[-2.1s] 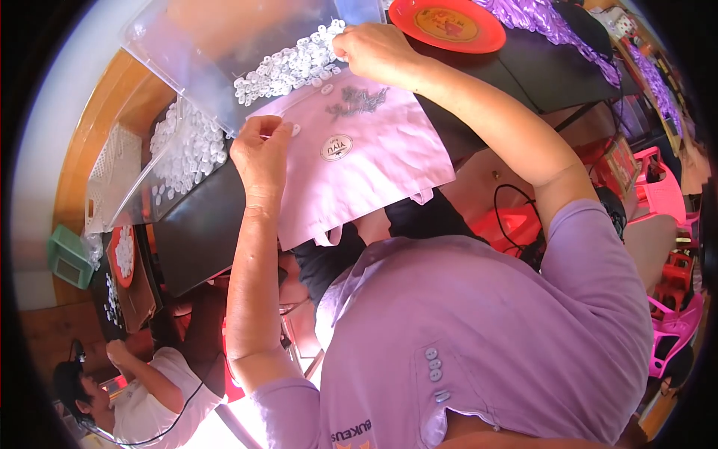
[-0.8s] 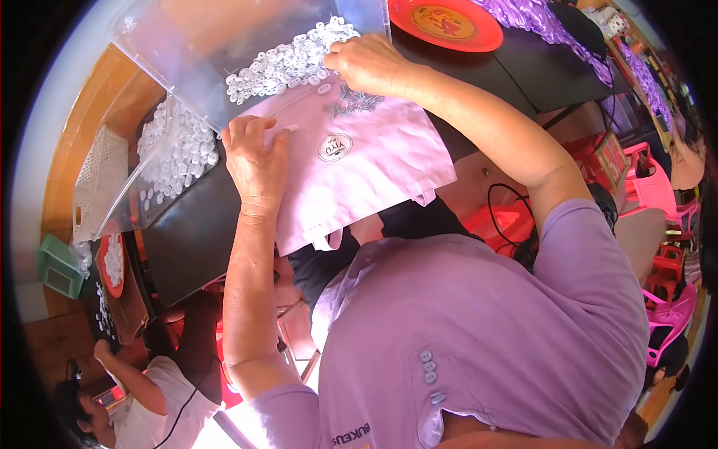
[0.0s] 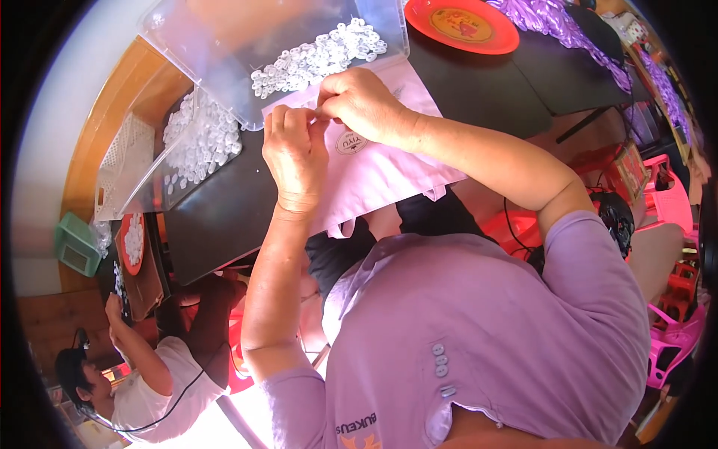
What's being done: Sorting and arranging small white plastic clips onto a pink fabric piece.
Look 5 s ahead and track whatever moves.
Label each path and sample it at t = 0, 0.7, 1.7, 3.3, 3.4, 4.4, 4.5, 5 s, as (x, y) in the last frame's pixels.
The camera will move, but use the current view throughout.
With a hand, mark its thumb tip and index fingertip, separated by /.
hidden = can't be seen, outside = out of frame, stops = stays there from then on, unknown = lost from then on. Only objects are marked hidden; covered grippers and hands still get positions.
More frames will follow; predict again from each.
small white plastic clip: (313, 125) (314, 127) (315, 128) (303, 108) (304, 108) (304, 109) (303, 110) (303, 116)
left hand: (319, 118)/(311, 117) (313, 130)/(310, 134) (314, 131)/(312, 133) (297, 109)/(304, 112) (297, 110)/(304, 112) (300, 115)/(305, 117) stops
right hand: (320, 107)/(326, 110) (399, 13)/(402, 7) (347, 113)/(339, 116) (315, 101)/(317, 93) (316, 102)/(316, 95) (315, 104)/(317, 96) (313, 106)/(314, 101) (312, 111)/(309, 107)

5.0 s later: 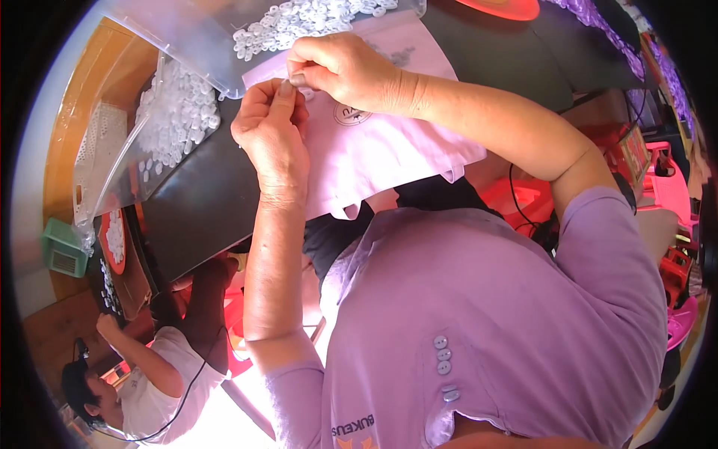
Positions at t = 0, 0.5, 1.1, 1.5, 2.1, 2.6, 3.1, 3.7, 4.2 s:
small white plastic clip: (292, 81) (259, 87) (278, 75) (280, 74) (295, 84) (298, 87) (301, 89) (303, 91) (300, 96)
small white plastic clip: hidden hidden (290, 60) (292, 59) (291, 74) (296, 79) (297, 82) (300, 85) (299, 93)
left hand: (285, 79)/(289, 86) (255, 89)/(258, 95) (273, 77)/(277, 83) (276, 77)/(279, 83) (305, 82)/(283, 65) (312, 87)/(288, 68) (312, 90)/(290, 71) (319, 89)/(296, 76) (319, 93)/(290, 88)
right hand: (302, 73)/(299, 69) (318, 91)/(313, 87) (296, 57)/(296, 60) (298, 55)/(293, 59) (292, 66)/(297, 77) (295, 73)/(306, 85) (299, 82)/(309, 89) (299, 79)/(312, 90) (298, 83)/(311, 105)

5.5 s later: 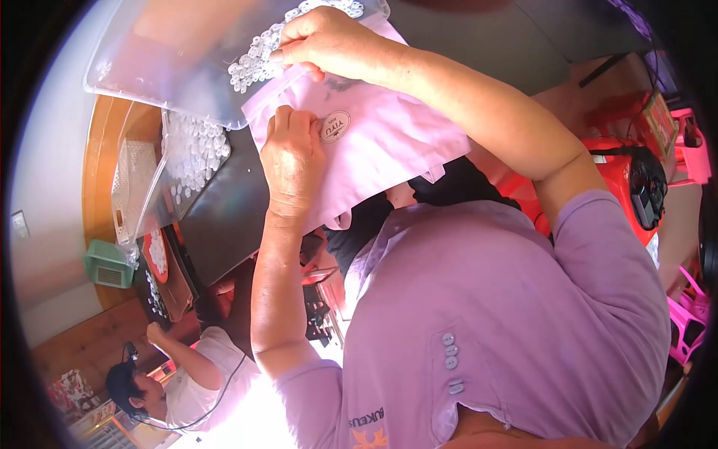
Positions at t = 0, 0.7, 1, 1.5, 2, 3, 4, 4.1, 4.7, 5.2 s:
left hand: (318, 123)/(314, 122) (283, 109)/(288, 113) (270, 103)/(282, 103) (265, 86)/(263, 79) (298, 63)/(287, 50) (290, 87)/(290, 70) (297, 124)/(291, 111) (296, 126)/(290, 113) (292, 121)/(287, 122) (302, 125)/(292, 125)
right hand: (273, 61)/(292, 68) (289, 88)/(282, 85) (286, 97)/(275, 94) (298, 42)/(303, 42) (321, 33)/(329, 32) (320, 33)/(324, 31) unknown

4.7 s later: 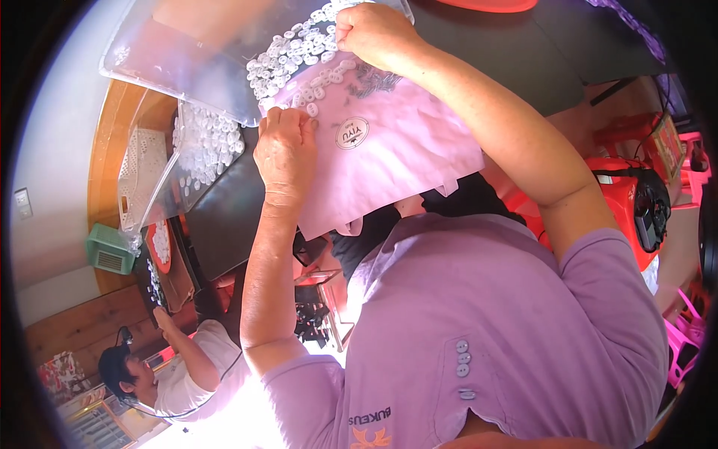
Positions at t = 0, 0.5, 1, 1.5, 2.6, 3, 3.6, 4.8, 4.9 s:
small white plastic clip: hidden hidden hidden hidden (314, 80) (318, 82) (310, 85) (312, 126) (311, 127)
left hand: (309, 124)/(303, 124) (318, 128)/(308, 127) (316, 141)/(313, 133) (320, 78)/(319, 77) (305, 82)/(313, 83) (309, 84)/(316, 84) (297, 87)/(302, 88) (308, 132)/(313, 133) (308, 132)/(313, 134)
right hand: (345, 34)/(348, 40) (332, 53)/(333, 50) (337, 51)/(337, 50) (333, 45)/(330, 47) (321, 73)/(320, 74) (326, 74)/(323, 71) (315, 73)/(313, 71) (336, 89)/(333, 91) (337, 90)/(334, 92)

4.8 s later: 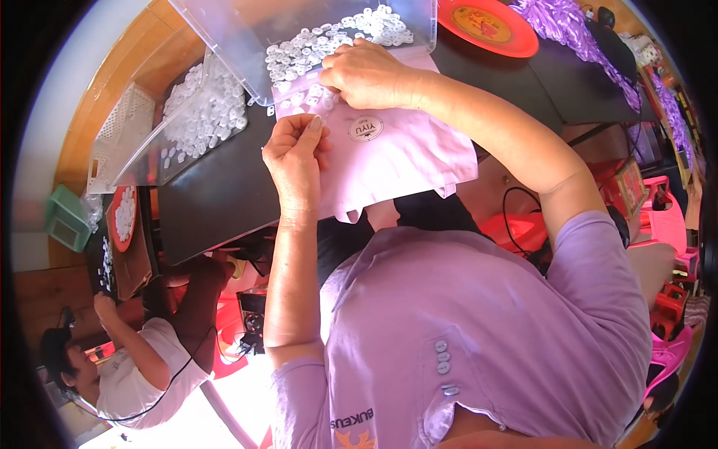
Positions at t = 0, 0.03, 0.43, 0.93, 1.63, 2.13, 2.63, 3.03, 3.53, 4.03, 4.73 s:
small white plastic clip: (320, 116) (319, 116) (307, 118) (299, 114) (300, 115) (311, 130) (314, 134) (312, 135) (314, 144) hidden hidden
small white plastic clip: hidden hidden (315, 93) (309, 104) (305, 111) (311, 122) (312, 127) (311, 128) (313, 141) hidden hidden
left hand: (316, 119)/(318, 123) (316, 120)/(318, 123) (303, 120)/(306, 121) (293, 121)/(297, 122) (296, 121)/(299, 123) (322, 132)/(304, 115) (325, 136)/(303, 120) (326, 135)/(305, 120) (328, 149)/(303, 133) (221, 120)/(210, 120) (321, 50)/(298, 31)
right hand: (344, 90)/(340, 91) (345, 91)/(341, 93) (322, 95)/(326, 93) (311, 105)/(315, 109) (311, 112)/(312, 112) (316, 120)/(320, 125) (314, 122)/(322, 131) (312, 121)/(322, 134) (314, 137)/(325, 148) (325, 84)/(328, 97) (362, 22)/(369, 15)

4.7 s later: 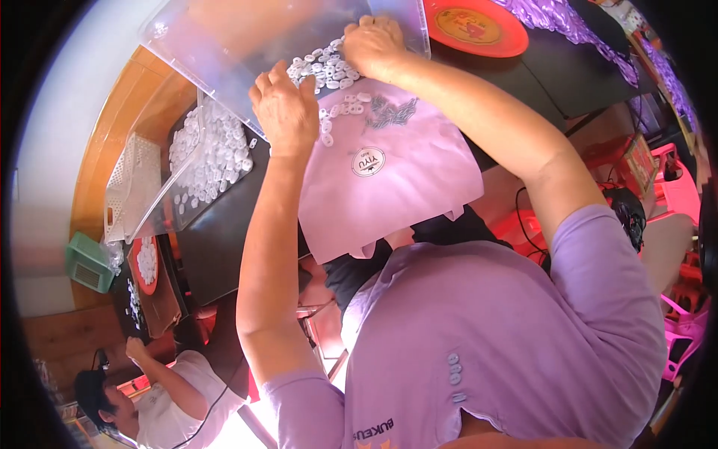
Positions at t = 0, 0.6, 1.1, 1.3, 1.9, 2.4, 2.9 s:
handful of white plastic clips: (328, 67) (315, 74) (310, 65) (310, 61) (290, 58) (290, 66) (280, 88)
left hand: (314, 81)/(288, 64) (309, 73)/(285, 66) (294, 58)/(280, 61) (297, 54)/(288, 56) (266, 58)/(280, 43) (265, 69)/(272, 54) (259, 94)/(261, 79)
right hand: (350, 42)/(357, 34) (318, 57)/(323, 47) (308, 45)/(315, 51) (307, 40)/(315, 43) (277, 19)/(275, 32) (263, 7)/(271, 22) (330, 27)/(333, 37)

